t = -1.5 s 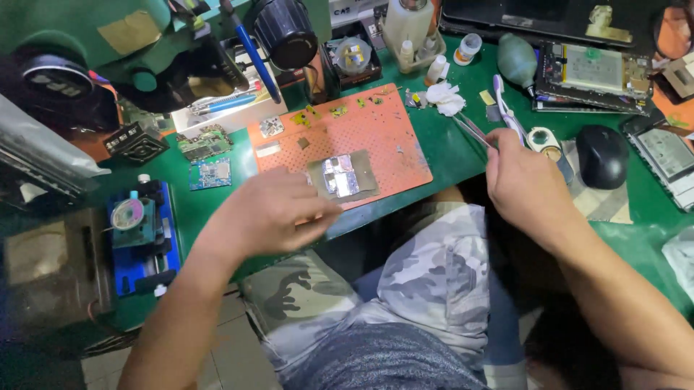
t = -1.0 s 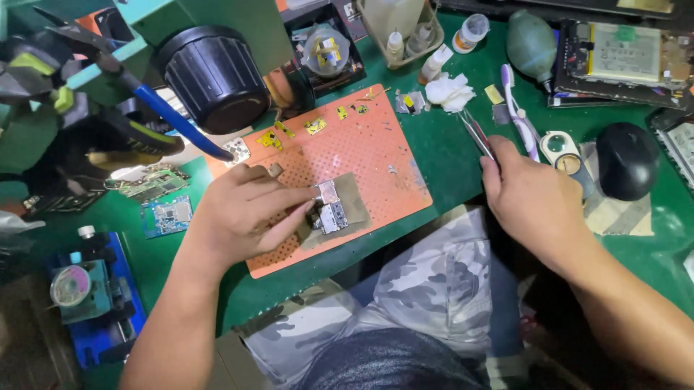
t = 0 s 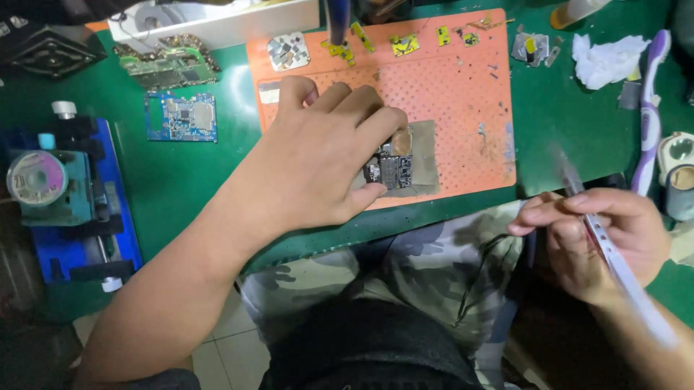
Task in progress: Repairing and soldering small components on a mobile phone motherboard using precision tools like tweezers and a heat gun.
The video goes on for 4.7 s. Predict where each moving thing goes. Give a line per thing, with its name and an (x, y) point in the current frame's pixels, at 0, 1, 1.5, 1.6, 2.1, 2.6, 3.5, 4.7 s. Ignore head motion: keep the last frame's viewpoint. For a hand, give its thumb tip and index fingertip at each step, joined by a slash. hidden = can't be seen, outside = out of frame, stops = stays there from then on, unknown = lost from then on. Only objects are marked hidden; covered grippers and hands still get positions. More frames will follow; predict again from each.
metal tweezers: (609, 249) (481, 233) (483, 236) (483, 236) (494, 238) (504, 228) (471, 234) (471, 231)
left hand: (380, 189)/(386, 133) (383, 192)/(376, 133) (390, 193)/(377, 133) (400, 198)/(379, 131) (377, 188)/(375, 134) stops
right hand: (571, 229)/(579, 201) (446, 227)/(445, 208) (447, 226)/(448, 210) (450, 228)/(448, 210) (464, 226)/(459, 210) (466, 215)/(472, 201) (441, 229)/(441, 206) (441, 225)/(443, 205)

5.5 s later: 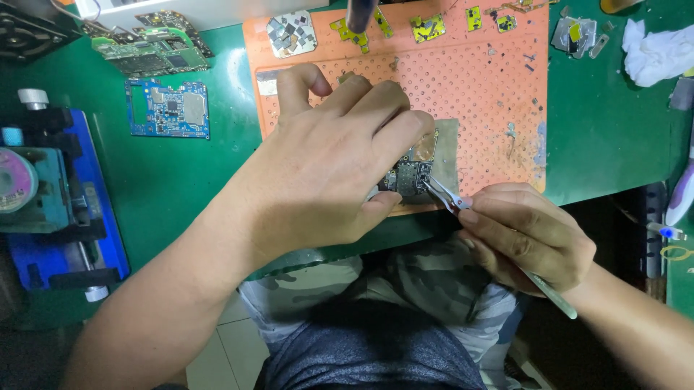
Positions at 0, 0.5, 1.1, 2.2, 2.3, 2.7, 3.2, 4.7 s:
metal tweezers: (500, 247) (559, 250) (530, 270) (666, 365) outside outside outside (555, 209)
black phone motherboard: (409, 164) (412, 158) (403, 159) (399, 152) stops
crumpled white tissue: (657, 53) (657, 53) (657, 53) (472, 222) (477, 205) (610, 123) (638, 115) (638, 115)
small needle-tip flux bottle: hidden hidden hidden outside outside outside outside (383, 191)
left hand: (389, 198)/(405, 139) (378, 187)/(434, 108) (393, 197)/(423, 110) (502, 285)/(502, 262) (508, 266)/(503, 243) (589, 149)/(629, 134) outside (404, 195)/(398, 172)
right hand: (466, 239)/(468, 216) (505, 233)/(507, 216) (482, 242)/(490, 227) (558, 328)/(551, 300) (605, 330)/(601, 299) outside outside (495, 217)/(506, 199)

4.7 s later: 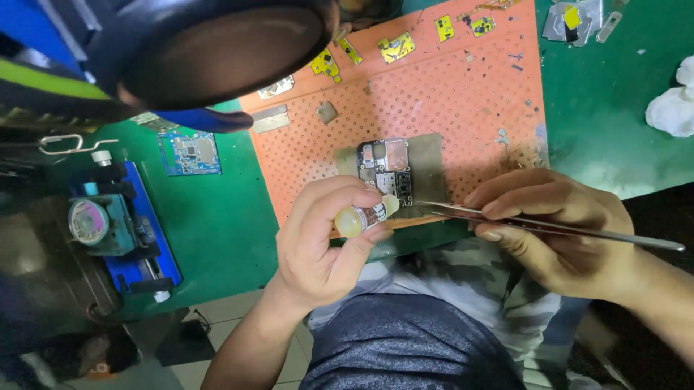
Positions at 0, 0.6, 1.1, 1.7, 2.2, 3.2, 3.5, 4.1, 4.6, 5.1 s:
metal tweezers: (548, 225) (566, 246) (570, 238) (569, 238) (567, 236) (571, 238) (571, 239) (615, 309) (657, 208) (561, 217)
small needle-tip flux bottle: (364, 216) (365, 213) (368, 213) (371, 213) (371, 214) (371, 213) (365, 216) (590, 53) outside outside
left hand: (377, 222)/(373, 199) (379, 223)/(372, 197) (387, 223)/(377, 198) (389, 222)/(380, 199) (388, 221)/(381, 199) (385, 220)/(381, 201) (383, 226)/(371, 203) (582, 86)/(585, 20) outside (353, 245)/(347, 245)
right hand: (486, 233)/(495, 215) (499, 240)/(507, 224) (502, 235)/(506, 220) (497, 233)/(502, 218) (495, 233)/(501, 219) (498, 234)/(500, 219) (503, 238)/(503, 220) (547, 303)/(538, 291) (594, 195)/(594, 178) (506, 211)/(512, 196)

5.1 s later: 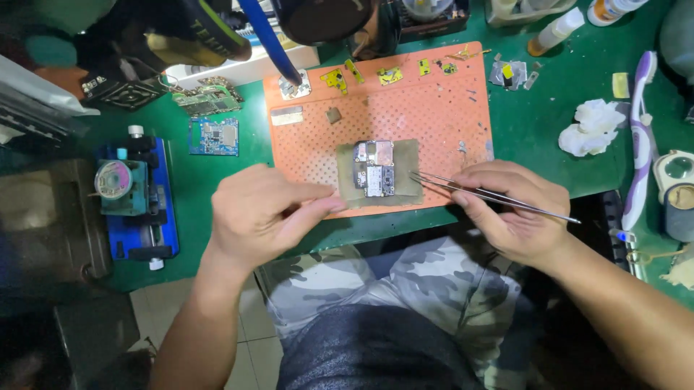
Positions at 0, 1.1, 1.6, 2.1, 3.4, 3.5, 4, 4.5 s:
metal tweezers: (496, 198) (499, 188) (500, 181) (509, 200) (490, 178) stops
teal hot air gun with black hose: hidden hidden hidden hidden (299, 171) (300, 168) (297, 165) (299, 156)
right hand: (458, 194)/(462, 182) (465, 191)/(459, 187) (464, 181)/(462, 173) (462, 202)/(466, 191) (453, 186)/(457, 173) (453, 187)/(458, 173) (449, 191)/(451, 177) (442, 189)/(447, 175)

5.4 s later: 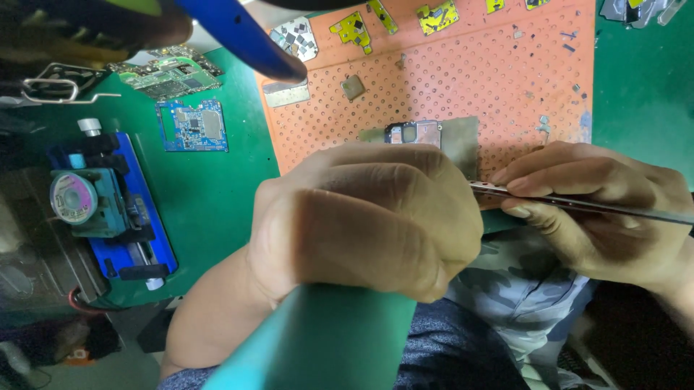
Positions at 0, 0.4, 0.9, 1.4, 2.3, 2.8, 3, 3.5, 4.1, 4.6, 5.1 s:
teal hot air gun with black hose: (327, 336) (328, 338) (333, 333) (338, 325) (321, 337) (325, 337) (327, 338) (330, 337) stops
left hand: (376, 287)/(416, 291) (377, 285)/(417, 290) (389, 280)/(426, 286) (423, 264)/(444, 271) unknown
right hand: (512, 211)/(523, 192) (513, 211)/(524, 189) (523, 202)/(540, 183) (527, 201)/(537, 186) (511, 211)/(524, 192) (511, 212)/(524, 194) (511, 212)/(524, 193) (514, 212)/(525, 196) (512, 211)/(526, 195) (514, 213)/(524, 194) (520, 210)/(530, 194)

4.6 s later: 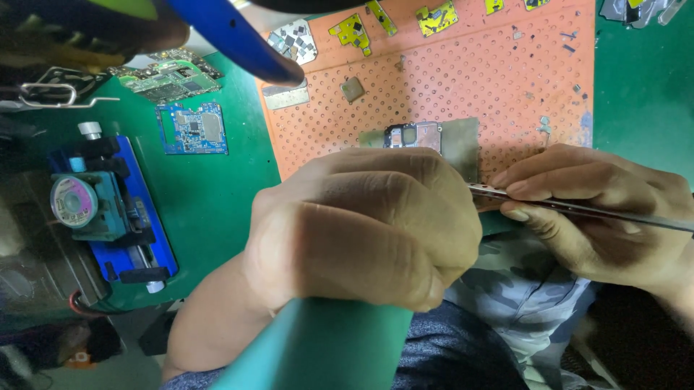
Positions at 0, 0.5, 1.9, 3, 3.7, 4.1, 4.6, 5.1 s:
metal tweezers: (578, 208) (579, 209) (582, 208) (581, 209) (582, 208) (590, 197) (593, 200) (587, 211)
teal hot air gun with black hose: (325, 344) (325, 345) (321, 329) (328, 331) (328, 333) (370, 336) (357, 332) (321, 336)
right hand: (511, 215)/(521, 196) (517, 212)/(528, 197) (513, 213)/(524, 196) (514, 215)/(523, 197) (512, 214)/(526, 197) (533, 200)/(549, 184) (524, 200)/(532, 186) (511, 211)/(514, 194)

